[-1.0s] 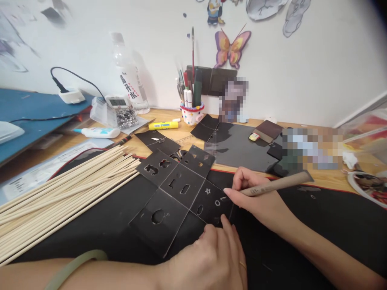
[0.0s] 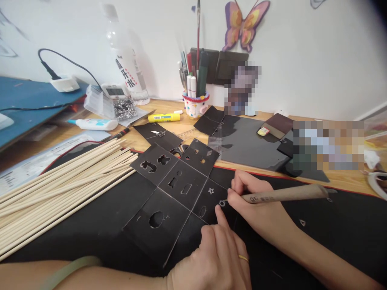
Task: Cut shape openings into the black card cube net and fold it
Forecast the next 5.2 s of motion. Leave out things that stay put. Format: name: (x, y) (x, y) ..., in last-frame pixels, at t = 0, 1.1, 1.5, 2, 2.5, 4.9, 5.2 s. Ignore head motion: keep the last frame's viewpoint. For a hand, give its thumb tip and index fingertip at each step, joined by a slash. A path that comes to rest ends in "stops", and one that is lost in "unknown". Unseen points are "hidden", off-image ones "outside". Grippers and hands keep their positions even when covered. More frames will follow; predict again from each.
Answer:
black card cube net: (181, 196) (181, 196) (181, 196) (181, 196) (181, 196) (223, 200) (227, 205)
craft knife with beige handle: (279, 195) (277, 191) (276, 189) (275, 189) (276, 188) (324, 237) (308, 217)
left hand: (237, 248)/(230, 224) (237, 255)/(228, 230) (238, 260)/(231, 232) (241, 248)/(230, 228) (239, 246)/(232, 228) (197, 278)/(203, 265) (207, 270)/(214, 251)
right hand: (233, 193)/(245, 197) (236, 193)/(249, 197) (234, 193)/(249, 198) (234, 192)/(248, 197) (230, 188)/(247, 197) (271, 224)/(254, 222) (249, 211)/(256, 222)

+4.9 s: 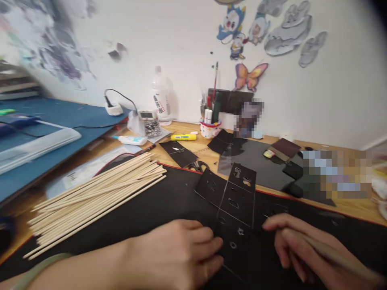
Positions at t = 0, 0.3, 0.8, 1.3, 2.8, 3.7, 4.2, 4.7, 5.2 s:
craft knife with beige handle: (320, 248) (303, 227) (289, 237) (295, 247) (290, 240) (290, 240) (292, 241) (295, 245) (292, 229)
left hand: (214, 269)/(218, 262) (223, 260)/(227, 251) (228, 252)/(240, 250) (227, 251)/(236, 249) (233, 251)/(228, 243) (222, 243)/(226, 249) (228, 250)/(227, 256) (229, 249)/(228, 253) (232, 257)/(223, 250)
right hand: (276, 234)/(262, 233) (256, 220)/(262, 231) (244, 232)/(260, 238) (241, 235)/(257, 243) (246, 236)/(258, 239) (243, 235)/(258, 240) (243, 233)/(257, 240) (241, 235)/(256, 241) (243, 223)/(261, 231)

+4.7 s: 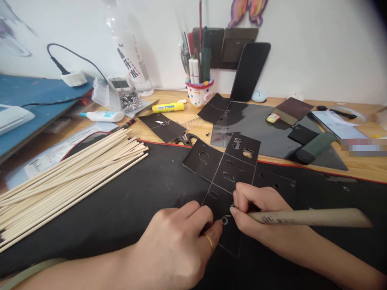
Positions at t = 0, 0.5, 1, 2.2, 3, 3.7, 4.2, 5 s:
black card cube net: (230, 187) (229, 187) (236, 191) (247, 223) (247, 223) (246, 224) (247, 225) (251, 227)
craft knife with beige handle: (299, 217) (297, 201) (347, 193) (275, 191) (283, 201) (289, 205) (286, 201) (291, 186)
left hand: (218, 227)/(218, 230) (221, 235)/(212, 227) outside/(230, 241) (204, 214)/(223, 214) (211, 218)/(222, 211) (213, 216)/(219, 209) (205, 210)/(221, 212) (219, 204)/(218, 204)
right hand: (234, 210)/(251, 216) (236, 197)/(257, 205) (262, 176)/(278, 184) (232, 193)/(250, 200) (231, 196)/(248, 204) (236, 198)/(252, 207) (238, 197)/(253, 206) (242, 187)/(258, 197)

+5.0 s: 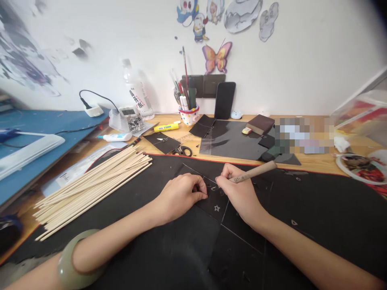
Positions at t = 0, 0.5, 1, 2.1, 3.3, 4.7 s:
black card cube net: (230, 209) (229, 210) (229, 210) (210, 99) (231, 115) (209, 176)
craft knife with beige handle: (248, 174) (253, 171) (263, 165) (296, 148) (282, 155) (247, 163)
right hand: (220, 180)/(228, 183) (222, 174)/(232, 182) (231, 161)/(245, 172) (268, 135)/(265, 136) (251, 136)/(246, 131) (221, 165)/(231, 173)

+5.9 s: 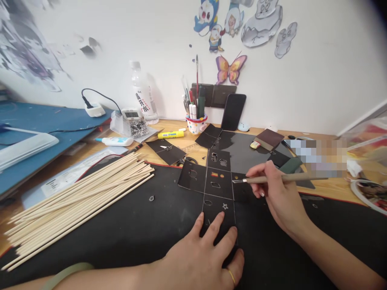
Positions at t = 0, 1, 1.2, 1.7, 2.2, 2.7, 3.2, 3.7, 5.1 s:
black card cube net: (218, 192) (221, 195) (221, 195) (225, 203) (225, 203) (229, 209) (235, 228) (228, 217) (228, 216)
craft knife with beige handle: (279, 178) (284, 184) (284, 187) (327, 173) (338, 160) (350, 160) (261, 194) (265, 202) (252, 200)
left hand: (236, 275)/(244, 255) (230, 267)/(219, 256) (220, 244)/(217, 207) (204, 235)/(217, 225) (202, 225)/(215, 211) (214, 243)/(224, 226) (224, 279)/(232, 252) (222, 271)/(225, 242) (226, 284)/(230, 246)
right hand: (265, 163)/(249, 178) (249, 170)/(246, 171) (247, 172)/(245, 179) (278, 154)/(271, 160) (294, 147)/(289, 172) (300, 143)/(296, 166) (226, 196)/(237, 204) (226, 209)/(237, 211) (220, 208)/(235, 215)

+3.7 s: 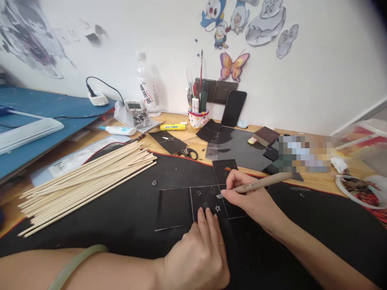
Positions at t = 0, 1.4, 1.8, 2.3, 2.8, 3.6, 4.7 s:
craft knife with beige handle: (257, 184) (246, 185) (245, 185) (246, 188) (248, 189) (247, 187) (248, 182)
left hand: (216, 241)/(220, 220) (220, 252)/(224, 223) (221, 251)/(225, 222) (214, 242)/(220, 220) (213, 244)/(220, 221) (219, 248)/(222, 221) (220, 249)/(224, 221)

